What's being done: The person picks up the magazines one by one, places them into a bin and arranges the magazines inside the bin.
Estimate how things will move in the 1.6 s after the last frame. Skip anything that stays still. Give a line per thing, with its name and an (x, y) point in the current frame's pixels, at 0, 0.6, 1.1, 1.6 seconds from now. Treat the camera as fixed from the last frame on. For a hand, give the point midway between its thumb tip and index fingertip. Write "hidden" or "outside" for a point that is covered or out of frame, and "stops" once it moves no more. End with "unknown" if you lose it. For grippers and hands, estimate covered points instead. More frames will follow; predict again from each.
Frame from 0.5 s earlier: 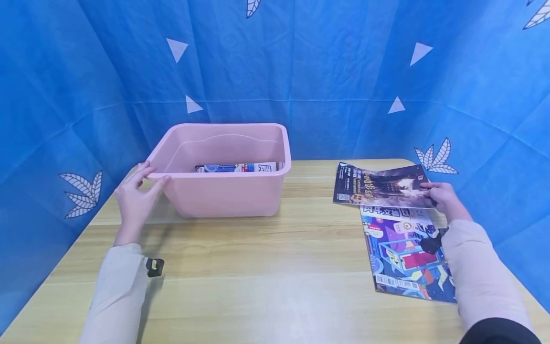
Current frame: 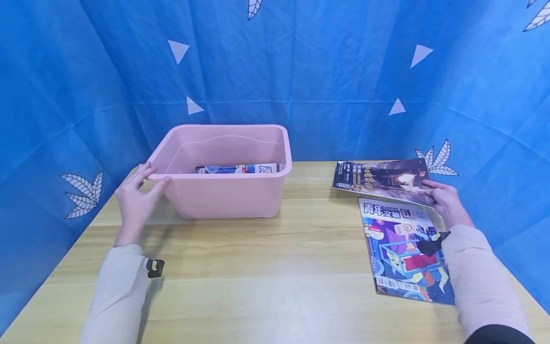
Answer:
dark magazine with gold lettering: (383, 181) (378, 172) (370, 165) (361, 155)
right hand: (422, 188) (415, 179) (409, 173) (402, 164)

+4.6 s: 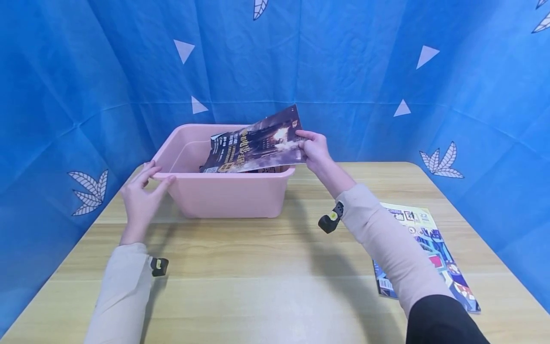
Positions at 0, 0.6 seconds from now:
left hand: (160, 169) (182, 159)

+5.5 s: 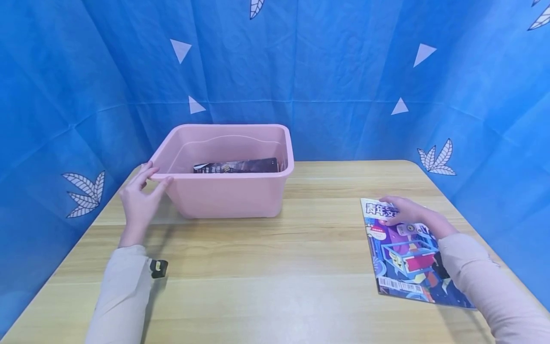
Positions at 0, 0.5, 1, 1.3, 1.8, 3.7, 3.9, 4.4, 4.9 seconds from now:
colorful cartoon-cover magazine: (413, 252) (413, 252) (412, 249) (410, 248) (386, 241) (375, 207) (371, 196) (367, 171) (355, 158)
right hand: (378, 211) (379, 214) (382, 215) (384, 214) (388, 212) (413, 199) (411, 196) (406, 183) (395, 172)

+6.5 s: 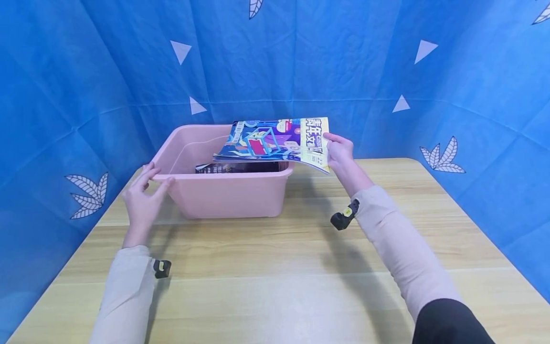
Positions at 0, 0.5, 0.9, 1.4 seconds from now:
colorful cartoon-cover magazine: (275, 141) (260, 144) (249, 148) (243, 166)
right hand: (322, 138) (305, 134) (290, 134) unknown

